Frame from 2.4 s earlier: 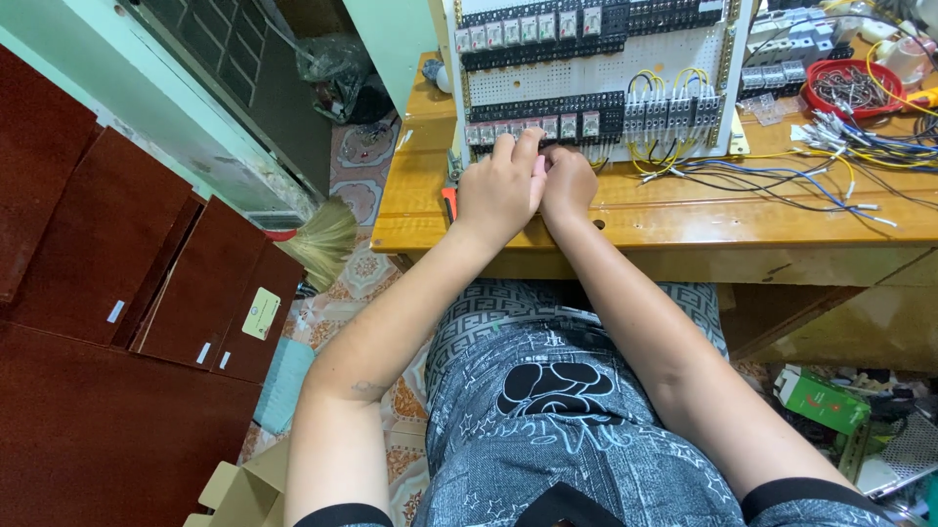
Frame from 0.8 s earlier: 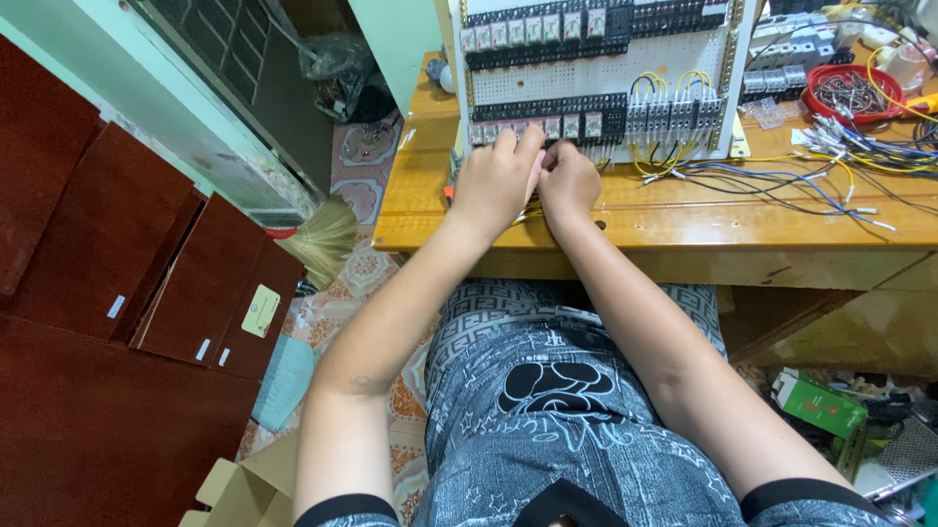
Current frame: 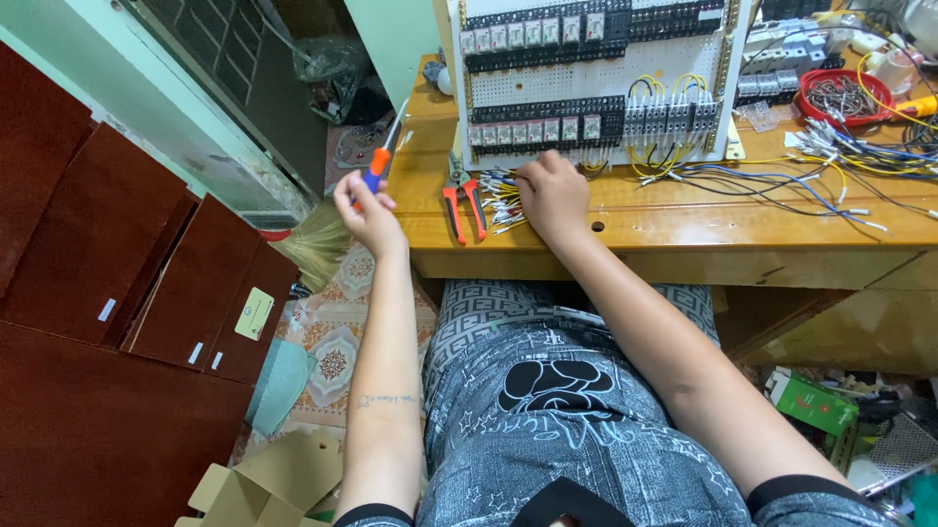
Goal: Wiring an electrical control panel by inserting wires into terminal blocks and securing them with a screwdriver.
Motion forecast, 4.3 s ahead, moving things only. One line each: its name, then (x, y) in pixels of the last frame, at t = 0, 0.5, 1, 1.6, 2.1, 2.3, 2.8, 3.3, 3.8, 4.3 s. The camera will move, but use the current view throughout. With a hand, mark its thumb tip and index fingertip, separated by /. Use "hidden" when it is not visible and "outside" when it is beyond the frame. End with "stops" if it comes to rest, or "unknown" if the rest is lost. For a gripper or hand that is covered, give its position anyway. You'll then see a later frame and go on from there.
orange and blue screwdriver: (381, 158) (383, 169) (392, 232) (499, 295) (538, 299) (515, 307) (513, 297) (522, 265) (492, 222) (550, 149)
short yellow wire with white ends: hidden hidden hidden (528, 270) (558, 278) (551, 283) (552, 268) (551, 228) (538, 202) (551, 194)
left hand: (352, 180)/(357, 173) (353, 183)/(359, 177) (338, 212)/(350, 209) (506, 245)/(511, 241) (565, 299)/(568, 289) (556, 273)/(554, 246) (533, 247)/(530, 225) (541, 212)/(531, 199) (479, 180)/(470, 151) (546, 157)/(541, 130)
right hand: (520, 181)/(522, 177) (521, 180)/(527, 183) (549, 230)/(547, 225) (555, 270)/(554, 265) (595, 308)/(578, 311) (587, 277)/(584, 273) (573, 267)/(571, 261) (571, 209)/(581, 193) (563, 170)/(568, 161) (567, 170)/(568, 167)

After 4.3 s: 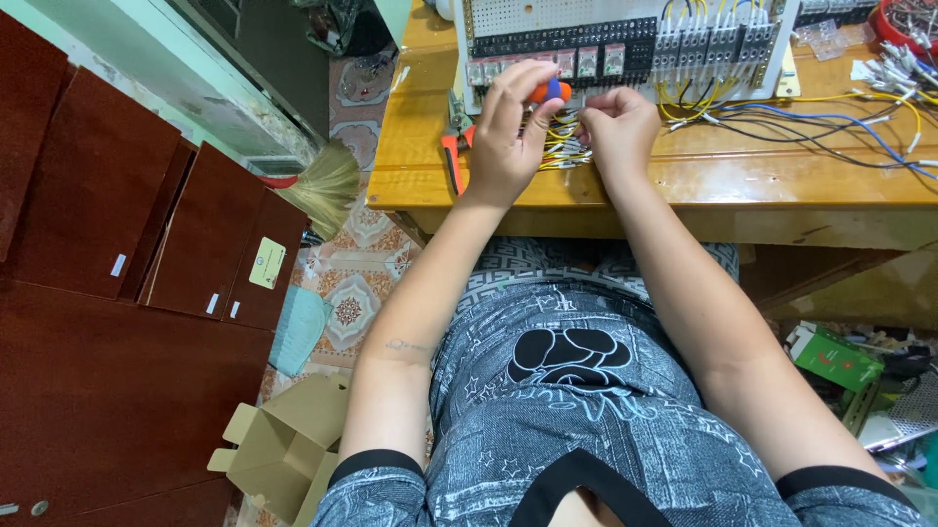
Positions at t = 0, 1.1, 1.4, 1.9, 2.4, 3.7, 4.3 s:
left hand: (555, 103)/(550, 68) (590, 103)/(578, 74) (586, 96)/(562, 67) (577, 100)/(576, 64) (551, 106)/(594, 68) (571, 105)/(614, 57) (577, 102)/(586, 73)
right hand: (583, 112)/(585, 109) (587, 111)/(588, 106) (591, 111)/(595, 107) (584, 106)/(593, 97) (584, 95)/(597, 95) (583, 83)/(595, 97) (582, 94)/(588, 95)

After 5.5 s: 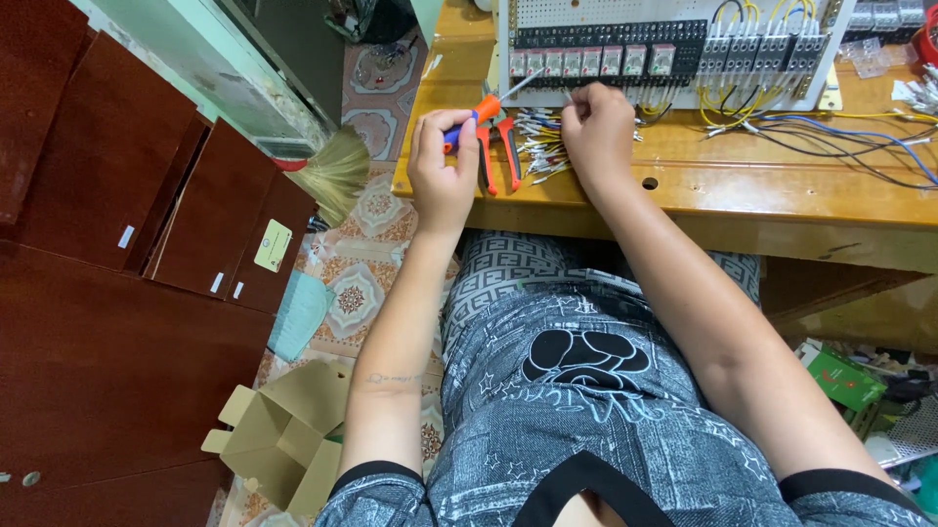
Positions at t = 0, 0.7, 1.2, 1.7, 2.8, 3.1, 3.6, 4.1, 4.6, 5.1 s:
orange and blue screwdriver: (488, 108) (542, 99) (548, 96) (558, 106) (550, 87) (557, 86) (560, 86) (564, 87) hidden hidden
left hand: (468, 125)/(468, 118) (538, 117)/(537, 111) (542, 114)/(542, 107) (555, 100)/(543, 103) (565, 109)/(565, 78) (556, 108)/(560, 50) (563, 101)/(566, 64) (582, 95)/(566, 35) (554, 104)/(580, 40) (578, 92)/(577, 57)
right hand: (574, 105)/(573, 110) (666, 84)/(665, 87) (654, 85)/(652, 88) (573, 104)/(570, 112) (567, 102)/(581, 120) (568, 105)/(566, 110) (568, 98)/(572, 114) stops

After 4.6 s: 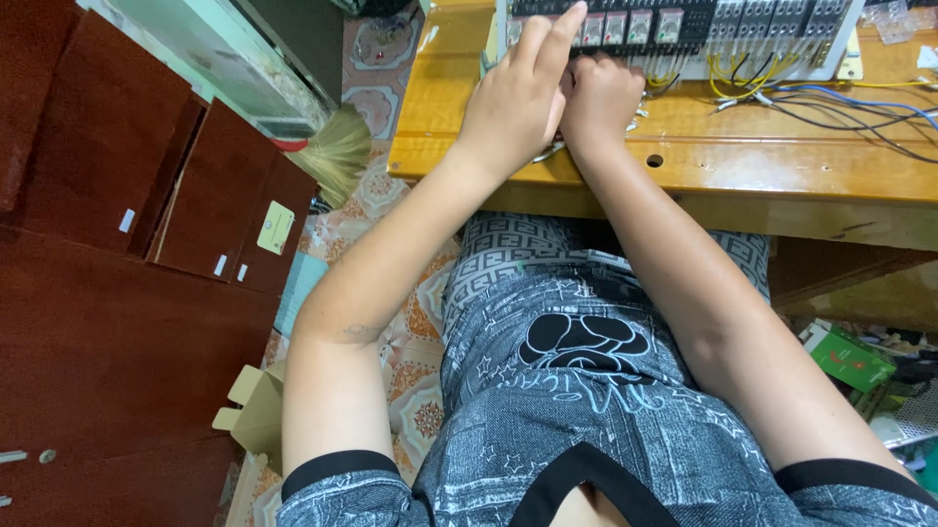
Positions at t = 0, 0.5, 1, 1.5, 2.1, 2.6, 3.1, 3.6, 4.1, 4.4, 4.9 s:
orange and blue screwdriver: hidden hidden hidden (529, 57) (437, 20) outside (465, 10) (467, 11) (458, 6) (463, 70) (440, 108)
left hand: (553, 82)/(579, 12) (578, 69)/(577, 31) (588, 75)/(548, 62) (508, 46)/(506, 61) (452, 31)/(471, 23) (474, 19)/(491, 28) (478, 35)/(490, 47) (479, 34)/(491, 48) (478, 32)/(491, 41) (472, 119)/(459, 85) (447, 150)/(433, 131)

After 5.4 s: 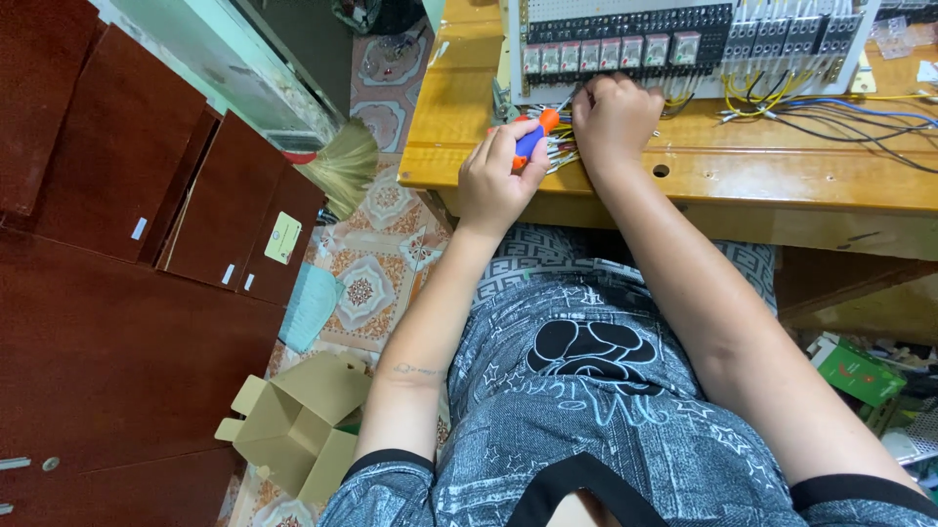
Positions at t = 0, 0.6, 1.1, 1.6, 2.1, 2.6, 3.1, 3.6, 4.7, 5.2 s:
orange and blue screwdriver: (547, 122) (565, 91) (578, 87) (579, 89) (578, 82) (575, 79) (577, 81) (579, 83) (568, 88) (567, 101)
left hand: (543, 147)/(533, 126) (579, 100)/(553, 91) (584, 99)/(576, 69) (577, 107)/(590, 55) (601, 98)/(577, 50) (589, 85)/(561, 50) (579, 80)/(581, 48) (586, 89)/(585, 45) (573, 100)/(570, 75) (580, 121)/(562, 98)
right hand: (584, 87)/(589, 104) (588, 91)/(590, 106) (585, 93)/(586, 101) (573, 99)/(584, 102) (572, 93)/(581, 99) (576, 91)/(583, 98) (578, 92)/(583, 96) (581, 86)/(586, 98) (573, 105)/(584, 98) (575, 140)/(578, 140)

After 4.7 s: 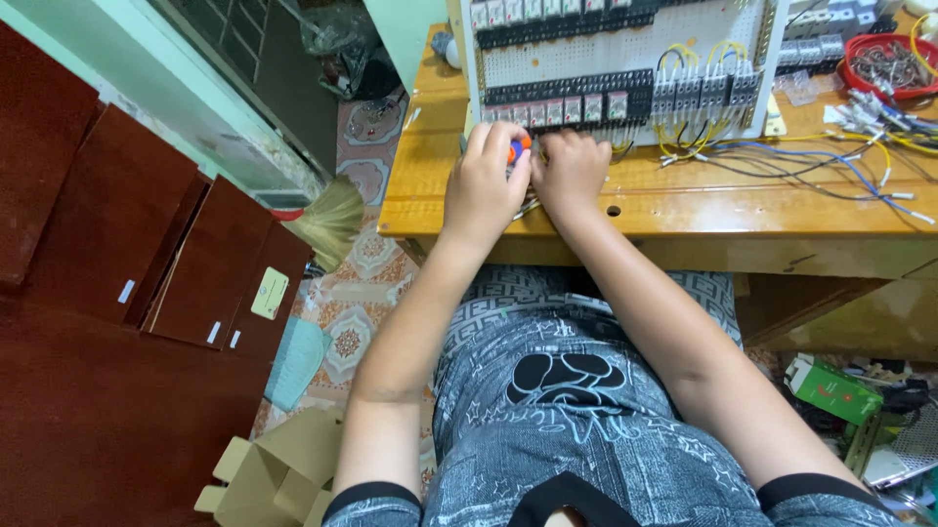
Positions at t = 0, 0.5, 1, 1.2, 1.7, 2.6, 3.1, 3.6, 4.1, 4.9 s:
orange and blue screwdriver: (522, 145) (522, 155) (499, 167) (449, 177) (528, 266) (535, 300) (531, 287) (515, 253) (503, 159) (503, 150)
short yellow wire with white ends: hidden hidden hidden (541, 156) (553, 230) (584, 285) (574, 246) (557, 206) (550, 172) (551, 167)
left hand: (527, 154)/(521, 134) (534, 171)/(517, 153) (490, 179)/(474, 169) (427, 183)/(406, 181) (539, 221)/(544, 228) (563, 263)/(569, 270) (538, 234)/(539, 239) (535, 193)/(538, 193) (516, 156)/(508, 175) (519, 150)/(520, 155)
right hand: (534, 157)/(543, 151) (537, 187)/(539, 187) (545, 183)/(546, 178) (561, 157)/(560, 155) (568, 229)/(568, 231) (625, 279)/(599, 277) (633, 235)/(668, 193) (575, 183)/(579, 172) (578, 139)/(582, 142) (583, 149)/(581, 151)

